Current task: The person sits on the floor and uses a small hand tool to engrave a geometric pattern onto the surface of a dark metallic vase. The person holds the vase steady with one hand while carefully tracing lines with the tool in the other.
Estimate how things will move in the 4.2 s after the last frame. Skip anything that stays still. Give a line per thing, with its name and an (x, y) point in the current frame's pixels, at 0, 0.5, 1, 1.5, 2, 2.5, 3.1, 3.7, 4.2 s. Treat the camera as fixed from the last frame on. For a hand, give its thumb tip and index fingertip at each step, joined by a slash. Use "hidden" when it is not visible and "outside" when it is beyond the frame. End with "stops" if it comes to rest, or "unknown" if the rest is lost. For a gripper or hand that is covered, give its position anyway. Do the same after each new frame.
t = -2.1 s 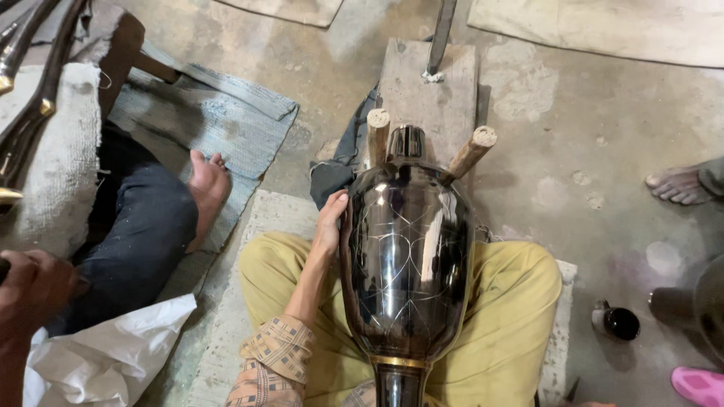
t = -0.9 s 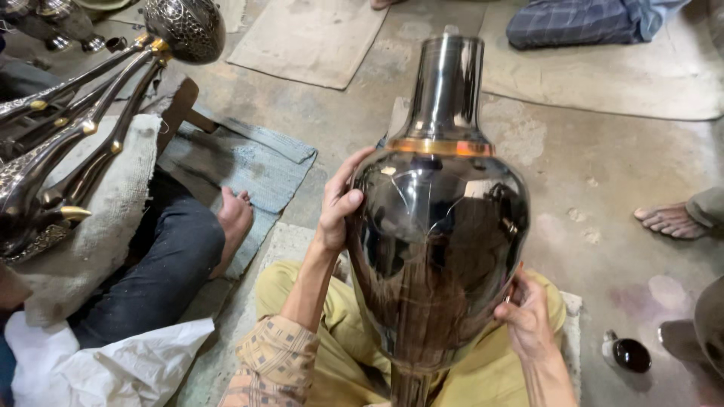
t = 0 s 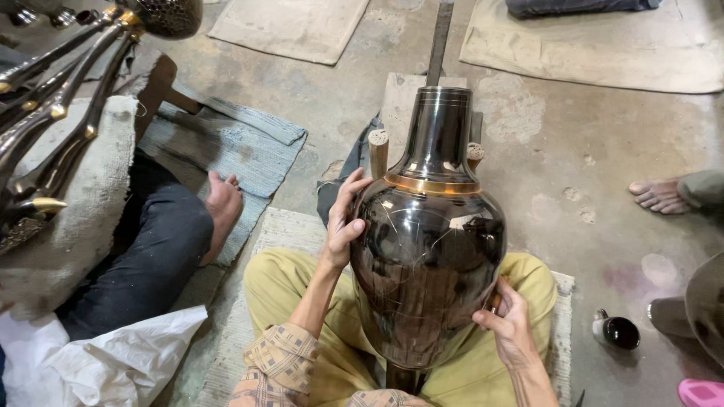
dark metallic vase: (427, 262) (423, 259) (416, 255) (415, 252) (417, 245) stops
orange-handled engraving tool: (494, 304) (495, 313) (487, 333) (479, 343) (495, 268) (456, 232) (457, 237) (460, 242) (463, 250)
left hand: (361, 223)/(370, 178) (369, 227)/(364, 185) (366, 230)/(356, 193) (363, 226)/(354, 193) (365, 234)/(349, 205) (364, 241)/(350, 213) stops
right hand: (474, 314)/(481, 272) (471, 316)/(489, 274) (464, 338)/(478, 296) (454, 349)/(472, 307) (466, 277)/(471, 251) (427, 245)/(426, 239) (428, 248)/(427, 250) (430, 251)/(431, 253) (432, 253)/(433, 256)

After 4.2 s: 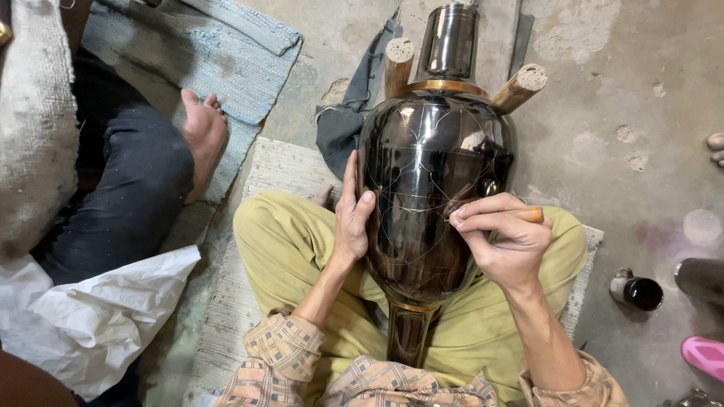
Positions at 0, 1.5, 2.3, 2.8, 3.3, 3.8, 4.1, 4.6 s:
orange-handled engraving tool: (501, 218) (506, 250) (501, 248) (500, 245) (499, 244) (497, 242) stops
right hand: (458, 216)/(461, 224) (478, 228)/(487, 227) (473, 225)/(479, 226) (470, 224)/(479, 225) (469, 224)/(476, 225) (465, 222)/(472, 225) stops

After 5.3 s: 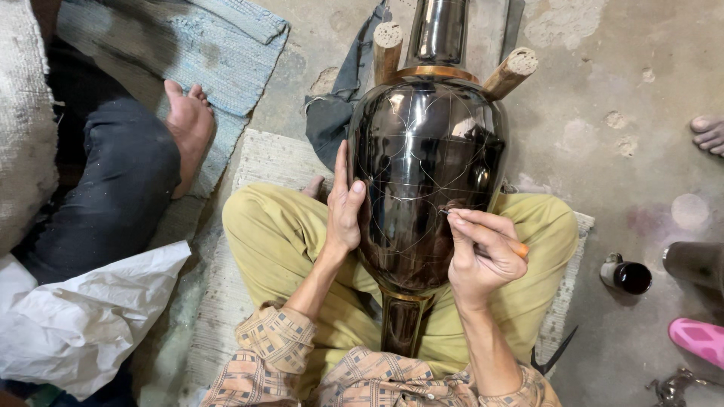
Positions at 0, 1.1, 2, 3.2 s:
orange-handled engraving tool: (486, 231) (486, 228) (481, 228) (558, 370)
left hand: (359, 183)/(341, 143) (358, 182)/(341, 140) (355, 180)/(340, 139) (345, 190)/(348, 151)
right hand: (450, 215)/(457, 220) (449, 218)/(454, 221) (445, 224)/(448, 229) (540, 370)/(533, 361)

